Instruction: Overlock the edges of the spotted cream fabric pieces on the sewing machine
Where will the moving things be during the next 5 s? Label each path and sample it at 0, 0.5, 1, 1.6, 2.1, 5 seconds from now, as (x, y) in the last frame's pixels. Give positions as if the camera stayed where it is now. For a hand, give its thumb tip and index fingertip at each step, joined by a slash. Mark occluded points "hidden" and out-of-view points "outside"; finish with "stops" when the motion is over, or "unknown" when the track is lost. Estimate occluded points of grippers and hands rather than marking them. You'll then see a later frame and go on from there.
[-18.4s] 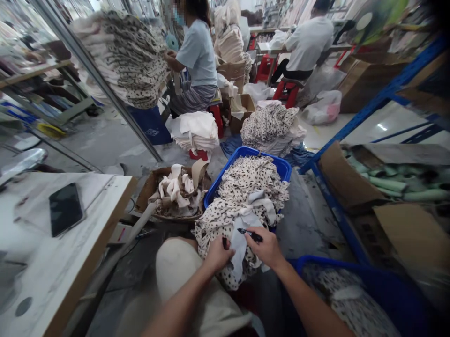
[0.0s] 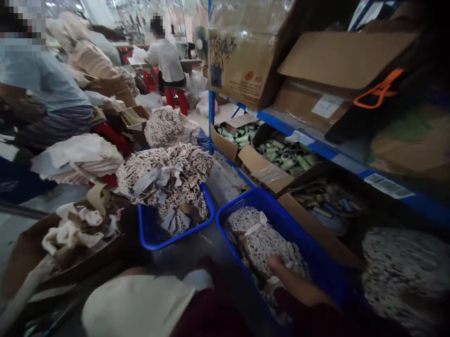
tied stack of spotted cream fabric pieces: (266, 251) (270, 247) (274, 243) (257, 146) hidden hidden

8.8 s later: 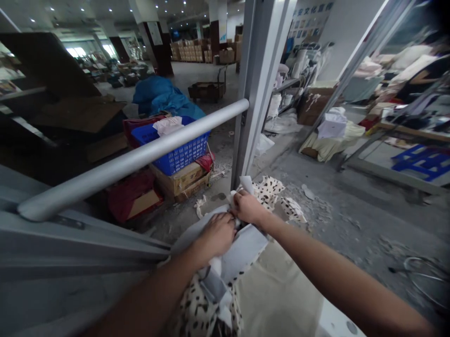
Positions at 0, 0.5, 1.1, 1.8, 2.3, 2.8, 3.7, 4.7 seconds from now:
left hand: (236, 231)/(236, 226) (232, 220)/(230, 219) (229, 210)/(231, 207) (229, 210)/(229, 204) (225, 228)/(227, 210) (226, 226)/(227, 209) (226, 227)/(227, 210) (235, 208)/(232, 204)
right hand: (232, 209)/(234, 206) (239, 189)/(238, 190) (241, 173)/(240, 173) (237, 206)/(239, 207) unknown

